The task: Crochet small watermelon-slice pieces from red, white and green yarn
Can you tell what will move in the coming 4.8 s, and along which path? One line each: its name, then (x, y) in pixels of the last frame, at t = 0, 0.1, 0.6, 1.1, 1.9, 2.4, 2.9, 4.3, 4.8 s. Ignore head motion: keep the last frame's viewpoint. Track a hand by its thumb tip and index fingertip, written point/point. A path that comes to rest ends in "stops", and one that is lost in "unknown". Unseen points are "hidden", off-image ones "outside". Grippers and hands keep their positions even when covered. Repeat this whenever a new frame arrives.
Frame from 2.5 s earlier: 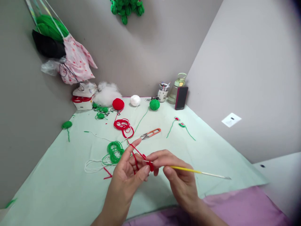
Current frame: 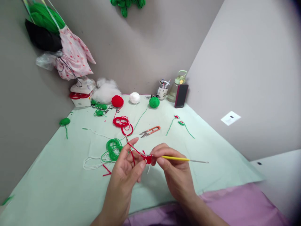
yellow-handled crochet hook: (175, 158) (176, 159) (171, 162) (171, 170) (171, 164) (172, 164) (171, 164) (177, 197) (180, 163)
left hand: (145, 156)/(136, 138) (145, 156)/(133, 136) (143, 154)/(131, 134) (145, 154)/(133, 134) (144, 155)/(134, 138) (145, 157)/(135, 141) (146, 154)/(136, 139) (149, 157)/(144, 142) (145, 155)/(139, 141)
right hand: (157, 158)/(154, 157) (157, 158)/(154, 157) (150, 159)/(151, 162) (149, 162)/(147, 168) (149, 160)/(152, 163) (149, 158)/(153, 161) (157, 157)/(153, 154) (148, 169)/(145, 166) (165, 161)/(158, 160)

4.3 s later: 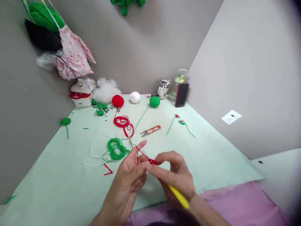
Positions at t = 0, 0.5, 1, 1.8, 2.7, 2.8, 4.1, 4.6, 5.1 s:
yellow-handled crochet hook: (178, 195) (181, 162) (179, 158) (179, 162) (178, 159) (178, 158) (177, 157) (179, 160) (182, 173)
small red crochet piece with working yarn: (152, 162) (146, 160) (150, 159) (150, 160) (149, 158) (148, 159) (149, 164) stops
left hand: (150, 156)/(144, 141) (146, 154)/(139, 140) (152, 155)/(140, 139) (148, 155)/(140, 140) (147, 155)/(134, 135) (144, 153)/(135, 136) (144, 157)/(137, 136) (144, 157)/(137, 140) (147, 158)/(142, 143)
right hand: (149, 168)/(146, 165) (166, 160)/(159, 159) (163, 158)/(154, 155) (160, 160)/(152, 160) (162, 157)/(153, 159) (163, 157)/(154, 160) (164, 159)/(156, 161) (164, 160)/(156, 161) (161, 165)/(151, 165)

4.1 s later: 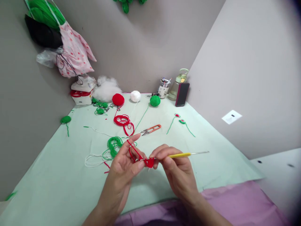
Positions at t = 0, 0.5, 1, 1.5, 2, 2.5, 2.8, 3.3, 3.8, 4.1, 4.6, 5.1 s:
yellow-handled crochet hook: (178, 156) (180, 159) (183, 171) (170, 194) (185, 159) (178, 183) (182, 161) (178, 150) (188, 171) (182, 161) (182, 154) (188, 153)
small red crochet piece with working yarn: (150, 163) (149, 160) (149, 161) (150, 158) (146, 159) (153, 164) (152, 162) (149, 161) (150, 160) (152, 159) (144, 159) (146, 158)
left hand: (145, 155)/(138, 135) (145, 155)/(138, 139) (148, 156)/(143, 141) (150, 157)/(144, 142) (147, 155)/(142, 139) (151, 155)/(150, 143) (150, 155)/(144, 140) (145, 153)/(143, 140) (147, 154)/(147, 143) (151, 156)/(146, 142) (144, 152)/(141, 142) (146, 153)/(143, 141)
right hand: (165, 157)/(157, 159) (165, 158)/(157, 159) (162, 164)/(152, 163) (151, 170)/(144, 164) (169, 157)/(160, 157) (159, 163)/(150, 160) (163, 157)/(153, 157) (168, 150)/(158, 154) (165, 164)/(155, 159) (160, 157)/(151, 158) (170, 153)/(162, 153) (171, 152)/(162, 153)

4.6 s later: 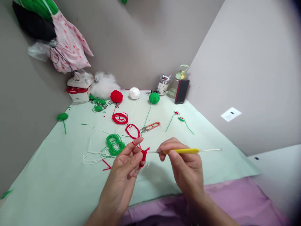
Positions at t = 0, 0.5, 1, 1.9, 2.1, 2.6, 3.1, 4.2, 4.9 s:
yellow-handled crochet hook: (183, 151) (189, 150) (179, 145) (182, 162) (179, 179) (182, 166) (184, 150) (182, 163) (176, 143)
small red crochet piece with working yarn: (143, 156) (145, 155) (151, 158) (151, 158) (148, 160) (150, 158) (149, 157) (153, 159) (163, 162)
left hand: (143, 149)/(141, 139) (145, 150)/(143, 138) (147, 152)/(149, 140) (152, 154)/(146, 138) (148, 150)/(145, 138) (151, 151)/(142, 136) (151, 152)/(145, 139) (153, 155)/(144, 135) (100, 129)/(98, 129)
right hand: (171, 150)/(162, 150) (171, 149)/(163, 150) (169, 148)/(160, 150) (159, 158)/(149, 155) (157, 164)/(149, 158) (158, 157)/(149, 155) (169, 149)/(160, 150) (162, 158)/(153, 156) (173, 142)/(167, 150)

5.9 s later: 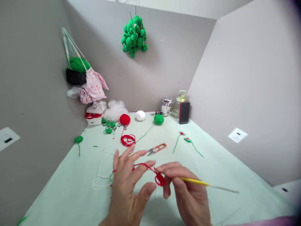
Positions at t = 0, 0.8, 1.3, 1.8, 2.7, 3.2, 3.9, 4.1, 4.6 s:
yellow-handled crochet hook: (193, 181) (176, 206) (190, 181) (186, 180) (187, 180) (190, 187) (192, 188) (182, 182) (191, 189)
small red crochet piece with working yarn: (160, 180) (153, 172) (152, 179) (154, 180) (154, 178) (155, 179) (151, 181) (155, 183) (152, 182)
left hand: (156, 176)/(155, 166) (154, 171)/(137, 149) (148, 170)/(143, 154) (150, 172)/(150, 159) (150, 175)/(136, 153) (150, 175)/(134, 153) (148, 173)/(148, 161) (154, 177)/(150, 163) (150, 173)/(148, 162)
right hand: (174, 176)/(165, 174) (158, 181)/(149, 174) (171, 177)/(160, 177) (167, 178)/(157, 178) (170, 176)/(161, 175) (169, 180)/(160, 179) (173, 184)/(160, 180) (166, 178)/(156, 180) (172, 182)/(161, 179)

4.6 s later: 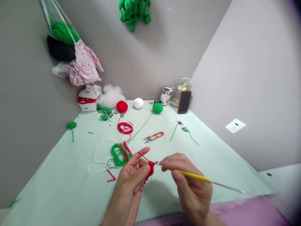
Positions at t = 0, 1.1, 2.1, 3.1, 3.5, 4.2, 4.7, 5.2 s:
yellow-handled crochet hook: (194, 176) (195, 164) (196, 170) (195, 169) (194, 168) (198, 178) (195, 180) (192, 181)
small red crochet piece with working yarn: (150, 168) (149, 167) (150, 168) (153, 170) (153, 170) (154, 171) stops
left hand: (149, 160)/(146, 149) (148, 159)/(146, 153) (149, 160)/(147, 159) (150, 162)/(150, 162) (151, 162)/(150, 163) (155, 163)/(151, 164) (156, 165)/(150, 157) (156, 163)/(153, 150)
right hand: (172, 169)/(161, 166) (181, 162)/(171, 163) (180, 166)/(171, 167) (180, 165)/(170, 165) (178, 165)/(169, 165) (178, 170)/(166, 171) (175, 171)/(164, 170) (168, 172)/(160, 168)

